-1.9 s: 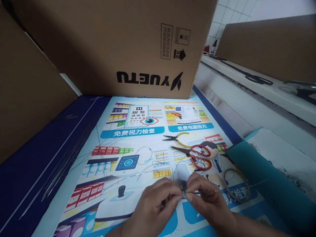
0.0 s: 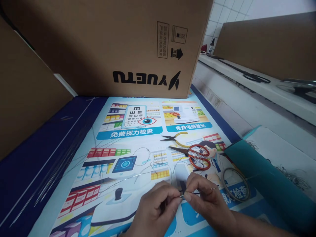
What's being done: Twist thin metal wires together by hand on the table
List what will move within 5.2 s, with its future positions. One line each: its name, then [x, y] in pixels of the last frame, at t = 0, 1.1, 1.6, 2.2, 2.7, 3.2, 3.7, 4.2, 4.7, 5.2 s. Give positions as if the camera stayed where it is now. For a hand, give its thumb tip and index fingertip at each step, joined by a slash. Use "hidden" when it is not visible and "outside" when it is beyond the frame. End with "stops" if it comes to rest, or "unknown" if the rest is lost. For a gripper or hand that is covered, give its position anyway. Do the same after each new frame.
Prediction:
thin silver wire with hooked end: [215, 188] [208, 180] [208, 187] [209, 215] [206, 236] [212, 211] [209, 214] [209, 214] [211, 199] [205, 162]
left hand: [179, 197]/[179, 203] [176, 199]/[179, 203] [174, 193]/[178, 196] [174, 190]/[178, 195] [172, 187]/[176, 191] [172, 186]/[175, 192] [173, 186]/[176, 192] [172, 185]/[176, 192] [148, 164]/[153, 166] [157, 164]/[159, 170]
right hand: [187, 194]/[190, 199] [185, 195]/[188, 199] [186, 199]/[189, 204] [189, 223]/[188, 228] [184, 229]/[183, 236] [194, 217]/[195, 223] [193, 220]/[194, 226] [192, 220]/[193, 225] [191, 209]/[193, 215] [188, 183]/[190, 188]

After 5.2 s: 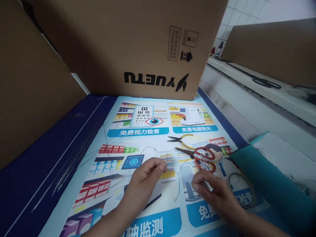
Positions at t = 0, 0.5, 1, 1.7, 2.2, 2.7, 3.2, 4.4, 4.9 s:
thin silver wire with hooked end: [212, 166] [211, 162] [209, 168] [210, 171] [203, 189] [203, 188] [203, 189] [210, 199] [212, 192]
left hand: [165, 164]/[167, 171] [154, 174]/[155, 182] [191, 222]/[180, 221] [170, 172]/[173, 184] [169, 171]/[174, 184] [169, 170]/[174, 183] [169, 170]/[174, 183] [178, 199]/[178, 204] [178, 192]/[179, 194]
right hand: [195, 185]/[197, 190] [194, 175]/[193, 178] [194, 178]/[194, 183] [193, 180]/[194, 185] [182, 200]/[184, 204] [181, 200]/[181, 204] [181, 200]/[181, 206] [185, 198]/[185, 207] [187, 197]/[185, 196]

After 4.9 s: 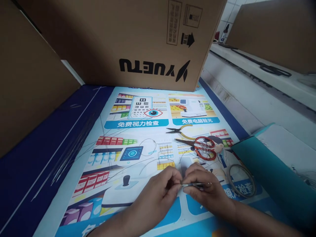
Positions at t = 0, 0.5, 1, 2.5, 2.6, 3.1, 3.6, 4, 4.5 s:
thin silver wire with hooked end: [212, 183] [213, 176] [216, 183] [214, 179] [214, 184] [214, 179] [214, 196] [216, 183] [216, 180]
left hand: [177, 183]/[179, 185] [177, 182]/[177, 184] [183, 185]/[180, 185] [182, 183]/[175, 185] [183, 185]/[176, 186] [180, 179]/[179, 180] [176, 171]/[177, 178] [187, 193]/[182, 204] [184, 200]/[183, 208]
right hand: [186, 188]/[184, 187] [190, 185]/[189, 183] [188, 188]/[189, 192] [190, 187]/[187, 185] [188, 190]/[185, 189] [192, 189]/[191, 196] [193, 203]/[187, 208] [199, 194]/[193, 202] [197, 195]/[193, 198]

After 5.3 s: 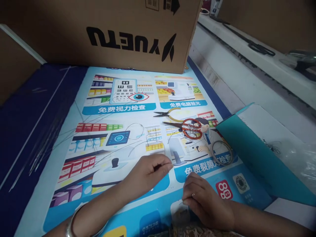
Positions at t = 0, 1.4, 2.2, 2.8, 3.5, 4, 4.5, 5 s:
thin silver wire with hooked end: [202, 194] [205, 195] [204, 166] [198, 158] [203, 149] [195, 165] [190, 177] [191, 177]
left hand: [171, 165]/[170, 173] [171, 164]/[170, 172] [178, 187]/[181, 186] [176, 179]/[180, 181] [144, 177]/[149, 181] unknown
right hand: [185, 197]/[186, 203] [186, 196]/[181, 205] [190, 176]/[191, 182] [184, 166]/[188, 172] [190, 155]/[192, 162] [181, 174]/[182, 179] [176, 183]/[176, 189] [177, 184]/[176, 190]

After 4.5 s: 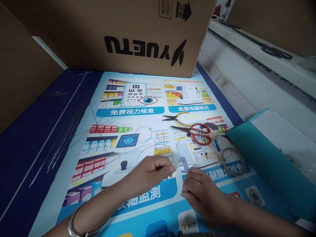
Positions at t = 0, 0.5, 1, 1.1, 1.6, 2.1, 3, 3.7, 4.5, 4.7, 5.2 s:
thin silver wire with hooked end: [200, 187] [201, 187] [205, 197] [205, 198] [206, 192] [205, 192] [204, 193] [209, 197] [209, 199] [214, 193] [211, 178]
left hand: [175, 166]/[169, 179] [175, 167]/[169, 179] [176, 172]/[170, 181] [176, 176]/[173, 183] [175, 188]/[178, 192] [175, 190]/[178, 192] [175, 190]/[177, 192] [178, 196]/[180, 199] [183, 194]/[181, 198] [184, 193]/[184, 197] [185, 180]/[177, 180]
right hand: [185, 193]/[185, 199] [186, 194]/[184, 200] [188, 195]/[183, 201] [188, 196]/[184, 201] [190, 195]/[184, 199] [189, 195]/[185, 198] [189, 196]/[185, 199] [190, 197]/[189, 202] [192, 195]/[194, 204] [192, 194]/[193, 200] [186, 189]/[186, 184]

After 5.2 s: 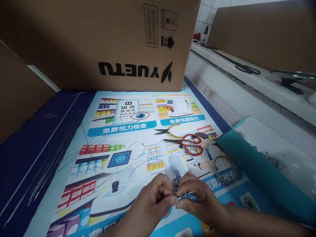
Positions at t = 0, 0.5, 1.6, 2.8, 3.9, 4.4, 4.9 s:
thin silver wire with hooked end: [201, 189] [201, 189] [198, 186] [194, 200] [197, 205] [198, 203] [200, 191]
left hand: [177, 195]/[170, 196] [178, 192]/[167, 194] [176, 194]/[167, 197] [166, 178]/[166, 182] [167, 208]/[167, 216] [172, 206]/[170, 214] [174, 201]/[176, 205]
right hand: [178, 204]/[178, 199] [175, 203]/[179, 201] [178, 202]/[176, 203] [175, 207]/[174, 213] [179, 208]/[179, 215] [178, 207]/[176, 214] [181, 196]/[182, 204]

